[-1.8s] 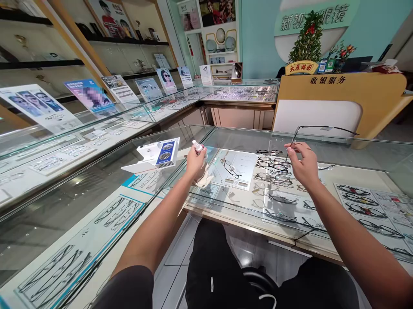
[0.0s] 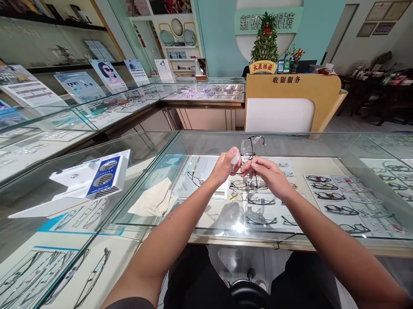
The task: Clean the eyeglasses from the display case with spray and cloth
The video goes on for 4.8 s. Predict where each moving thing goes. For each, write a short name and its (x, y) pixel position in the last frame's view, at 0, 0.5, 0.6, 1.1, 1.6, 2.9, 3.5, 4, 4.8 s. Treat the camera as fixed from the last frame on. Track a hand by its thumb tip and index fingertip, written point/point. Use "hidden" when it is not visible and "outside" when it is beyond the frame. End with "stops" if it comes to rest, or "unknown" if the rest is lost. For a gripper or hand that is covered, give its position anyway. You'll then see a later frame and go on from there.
dark thin-framed eyeglasses: (250, 158) (260, 152) (261, 151) (262, 151) (266, 148) (269, 148) (272, 146) stops
small white spray bottle: (235, 160) (237, 163) (238, 163) (240, 165) (207, 140) (206, 147) stops
cream cleaning cloth: (154, 200) (154, 200) (154, 200) (154, 200) (154, 200) (159, 193) (243, 169) (247, 188) (237, 183)
left hand: (236, 145)/(239, 167) (242, 148)/(241, 169) (245, 151)/(240, 172) (248, 155)/(239, 172) (211, 146)/(211, 144) (160, 197)/(159, 194) (244, 172)/(237, 173) (257, 186)/(249, 186) (247, 180)/(238, 176)
right hand: (250, 163)/(247, 172) (262, 153)/(259, 160) (262, 152)/(258, 159) (260, 152)/(257, 159) (266, 147)/(263, 153) (269, 148)/(264, 152) (274, 145)/(268, 150) stops

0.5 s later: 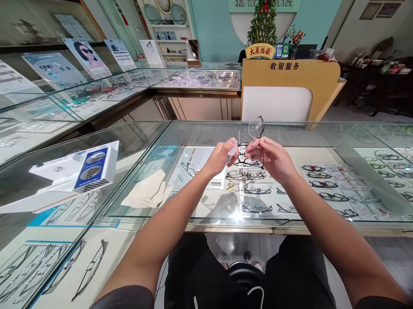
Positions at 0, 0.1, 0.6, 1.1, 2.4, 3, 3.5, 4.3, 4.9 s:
dark thin-framed eyeglasses: (256, 141) (257, 140) (258, 139) (262, 136) (265, 137) (269, 134) stops
small white spray bottle: (232, 152) (233, 152) (235, 154) (200, 129) (199, 137) stops
cream cleaning cloth: (147, 191) (147, 191) (147, 191) (147, 191) (151, 185) (238, 159) (242, 178) (232, 173) (229, 174)
left hand: (236, 136)/(236, 159) (240, 140)/(235, 162) (243, 144)/(234, 162) (205, 135)/(205, 133) (153, 188)/(152, 186) (239, 161)/(232, 163) (253, 175)/(245, 175) (243, 170)/(234, 167) (243, 172)/(229, 166)
right hand: (258, 141)/(255, 149) (257, 140)/(254, 148) (255, 141)/(252, 149) (263, 136)/(259, 142) (266, 136)/(260, 140) (270, 133)/(264, 138) stops

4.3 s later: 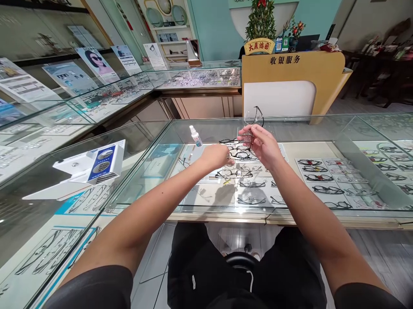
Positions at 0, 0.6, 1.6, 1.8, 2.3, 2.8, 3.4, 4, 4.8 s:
dark thin-framed eyeglasses: (250, 127) (250, 127) (244, 123) (244, 115) (245, 136) (244, 135) (239, 130) (237, 132) (231, 134)
cream cleaning cloth: (223, 167) (221, 168) (194, 161) (194, 161) (197, 160) (202, 147) (205, 141) (204, 139) (208, 136)
left hand: (234, 164)/(226, 161) (234, 166)/(222, 161) (240, 134)/(236, 91) (241, 129)/(238, 99) (208, 153)/(206, 148) (207, 141)/(197, 147) (208, 131)/(210, 130) (200, 125)/(199, 126) (203, 123)/(198, 130)
right hand: (249, 125)/(246, 132) (249, 125)/(247, 132) (250, 122)/(248, 133) (248, 119)/(250, 132) (248, 137)/(251, 148) (246, 137)/(248, 146) (241, 132)/(239, 141) (238, 133)/(237, 142) (231, 138)/(230, 147)

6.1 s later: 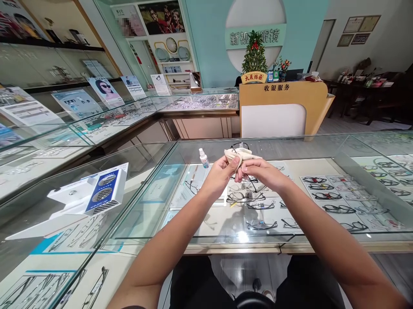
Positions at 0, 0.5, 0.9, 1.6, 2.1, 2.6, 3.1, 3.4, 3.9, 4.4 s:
cream cleaning cloth: (236, 157) (232, 156) (232, 159) (232, 157) (231, 157) (231, 154) (232, 156) (232, 158) (234, 164) (233, 165)
left hand: (240, 157)/(239, 163) (243, 162)/(237, 160) (234, 154)/(239, 162) (237, 157)/(234, 161) (232, 154)/(232, 156) (235, 156)/(227, 152) (234, 151)/(233, 151) (236, 153)/(231, 160) (237, 155)/(236, 160) (240, 153)/(235, 154)

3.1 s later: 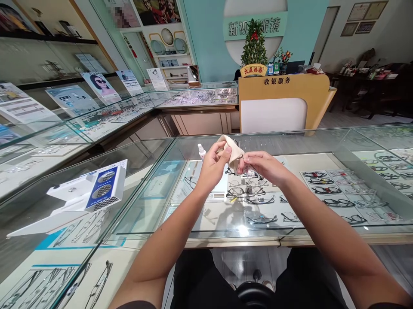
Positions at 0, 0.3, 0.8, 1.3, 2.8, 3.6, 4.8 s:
dark thin-framed eyeglasses: (242, 157) (241, 158) (240, 157) (238, 158) (233, 122) (247, 92) (240, 91)
cream cleaning cloth: (231, 151) (231, 153) (233, 159) (232, 160) (224, 114) (240, 136) (236, 127)
left hand: (233, 146)/(232, 146) (235, 148)/(230, 156) (236, 150)/(235, 155) (239, 147)/(234, 149) (225, 87)/(230, 107) (239, 97)/(247, 117) (240, 98)/(242, 111)
right hand: (242, 159)/(241, 170) (241, 161)/(241, 172) (241, 160)/(240, 171) (238, 160)/(237, 173) (228, 114)/(231, 128) (247, 95)/(239, 103) (238, 93)/(228, 97)

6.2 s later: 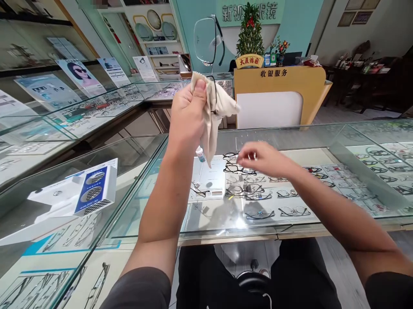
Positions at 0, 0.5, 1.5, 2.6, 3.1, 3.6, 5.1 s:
dark thin-framed eyeglasses: (210, 69) (210, 66) (228, 70) (252, 84) (271, 82) (261, 102) (228, 64)
cream cleaning cloth: (213, 110) (209, 113) (223, 119) (237, 125) (208, 124) (199, 134) (179, 104)
left hand: (205, 71)/(211, 95) (210, 72)/(211, 92) (234, 86)/(229, 101) (247, 93)/(254, 100) (204, 79)/(206, 101) (205, 83)/(207, 76) (218, 88)/(175, 54)
right hand: (238, 162)/(239, 166) (246, 190)/(247, 192) (248, 191)/(248, 193) (246, 91)/(245, 95) (271, 77)/(270, 90) (263, 104)/(268, 113) (259, 91)/(274, 51)

